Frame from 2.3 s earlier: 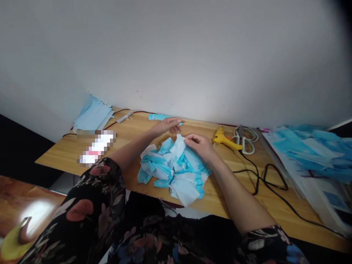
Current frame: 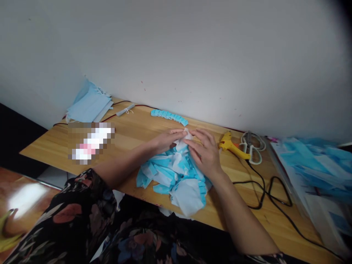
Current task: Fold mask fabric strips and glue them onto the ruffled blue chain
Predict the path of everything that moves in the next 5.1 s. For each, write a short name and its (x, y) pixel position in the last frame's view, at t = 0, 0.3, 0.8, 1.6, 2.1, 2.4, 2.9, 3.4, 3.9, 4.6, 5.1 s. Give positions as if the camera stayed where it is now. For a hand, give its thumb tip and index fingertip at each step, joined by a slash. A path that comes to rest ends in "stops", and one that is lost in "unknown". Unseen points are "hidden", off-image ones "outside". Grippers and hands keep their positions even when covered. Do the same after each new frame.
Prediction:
small blue and white mask fabric piece: (186, 139) (192, 137) (202, 134) (208, 132) (204, 133) (203, 134) (206, 131) (204, 134) (204, 134) (199, 131) (200, 134)
left hand: (189, 132)/(190, 138) (192, 137)/(192, 124) (194, 157)/(195, 128) (192, 142)/(198, 140) (192, 134)/(191, 137) (202, 136)/(199, 136) (199, 128)/(193, 131) (201, 132)/(199, 127) (204, 138)/(201, 132) (200, 133)/(195, 131) (200, 133)/(193, 128)
right hand: (191, 147)/(183, 142) (195, 145)/(188, 142) (210, 138)/(206, 134) (210, 135)/(208, 139) (202, 138)/(201, 140) (201, 138)/(200, 140) (205, 136)/(204, 138) (201, 139)/(199, 138) (200, 139)/(200, 142) (207, 135)/(204, 135) (205, 136)/(205, 138)

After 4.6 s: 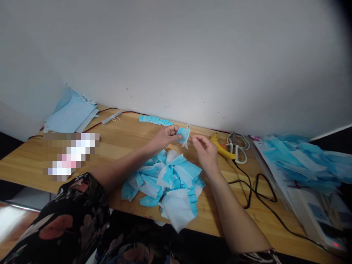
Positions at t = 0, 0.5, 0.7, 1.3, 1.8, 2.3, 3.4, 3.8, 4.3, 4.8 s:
small blue and white mask fabric piece: (184, 136) (186, 138) (186, 139) (190, 137) (190, 137) (185, 141) (185, 143) (184, 145) (184, 147) (184, 148)
left hand: (185, 137)/(181, 135) (185, 138)/(179, 132) (185, 137)/(181, 129) (186, 143)/(186, 128) (184, 134)/(184, 127) (185, 140)/(188, 130) (186, 132)/(186, 137) (184, 134)/(181, 136) (186, 137)/(182, 139) (184, 138)/(182, 140)
right hand: (193, 139)/(190, 139) (191, 140)/(192, 142) (192, 139)/(192, 141) (196, 137)/(196, 138) (196, 138)/(196, 138) (190, 140)/(191, 141) (188, 142)/(188, 144) (186, 143)/(186, 146) (186, 143)/(184, 141) (185, 144)/(186, 149)

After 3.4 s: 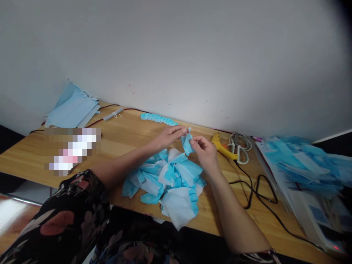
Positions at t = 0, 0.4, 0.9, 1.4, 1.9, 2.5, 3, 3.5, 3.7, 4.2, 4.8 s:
small blue and white mask fabric piece: (188, 142) (186, 143) (187, 146) (186, 146) (196, 141) (198, 142) (198, 142) stops
left hand: (189, 131)/(188, 135) (187, 133)/(184, 135) (188, 136)/(184, 138) (187, 136)/(184, 138) (167, 97)/(166, 106) (157, 115)/(153, 120) (149, 115)/(142, 126) (151, 122)/(149, 124) (151, 124)/(148, 120) (133, 111)/(133, 113) (128, 122)/(130, 125)
right hand: (190, 141)/(190, 143) (189, 142)/(189, 145) (189, 141)/(186, 140) (187, 143)/(188, 148) (200, 137)/(199, 140) (203, 135)/(201, 139) (201, 136)/(199, 139) stops

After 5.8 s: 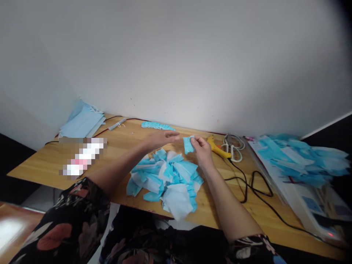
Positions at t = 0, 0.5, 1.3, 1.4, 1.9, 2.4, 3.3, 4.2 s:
small blue and white mask fabric piece: (189, 144) (189, 141) (187, 139) (187, 139) (190, 138) (188, 135) stops
left hand: (179, 139)/(180, 136) (192, 139)/(186, 137) (189, 135)/(181, 132) (189, 135)/(182, 131) (185, 128)/(185, 128) (188, 137)/(189, 126) (185, 134)/(184, 120) (184, 134)/(183, 138)
right hand: (191, 138)/(190, 141) (194, 137)/(190, 138) (193, 138)/(190, 143) (193, 138)/(190, 143) (195, 135)/(193, 140) (197, 135)/(189, 133) (190, 140)/(189, 134) (196, 136)/(192, 133)

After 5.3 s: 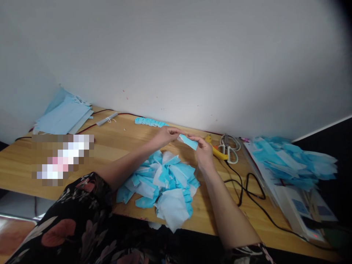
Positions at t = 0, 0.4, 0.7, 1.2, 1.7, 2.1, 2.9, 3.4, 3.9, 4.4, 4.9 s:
small blue and white mask fabric piece: (189, 142) (189, 137) (188, 136) (186, 137) (182, 135) (183, 136) (183, 135) (181, 137) (182, 137) (188, 137) (189, 134)
left hand: (179, 135)/(184, 135) (183, 134)/(177, 140) (181, 131)/(178, 137) (186, 139)/(185, 138) (182, 135)/(182, 136) (183, 138)/(182, 138) (182, 137)/(183, 135) (185, 135)/(183, 134) (183, 143)/(187, 130) (181, 141)/(184, 123) (188, 138)/(186, 142)
right hand: (190, 142)/(188, 139) (191, 138)/(189, 138) (191, 138)/(190, 139) (187, 140)/(186, 137) (195, 139)/(198, 126) (190, 143)/(183, 142) (188, 143)/(185, 142) (187, 142)/(186, 141) (187, 141)/(189, 137) (192, 139)/(193, 129) (192, 139)/(197, 128)

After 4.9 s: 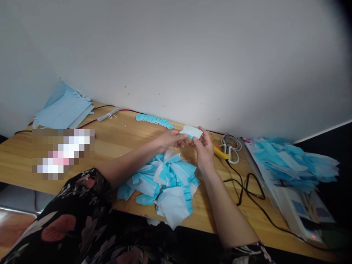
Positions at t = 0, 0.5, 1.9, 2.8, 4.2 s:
small blue and white mask fabric piece: (191, 133) (190, 133) (187, 134) (188, 134) (187, 140)
left hand: (190, 136)/(188, 140) (187, 131)/(183, 135) (187, 136)/(184, 137) (188, 137)/(184, 140) (187, 137)/(184, 141)
right hand: (194, 137)/(199, 126) (192, 137)/(194, 127) (189, 140)/(188, 139) (189, 139)/(190, 130) (195, 136)/(193, 131)

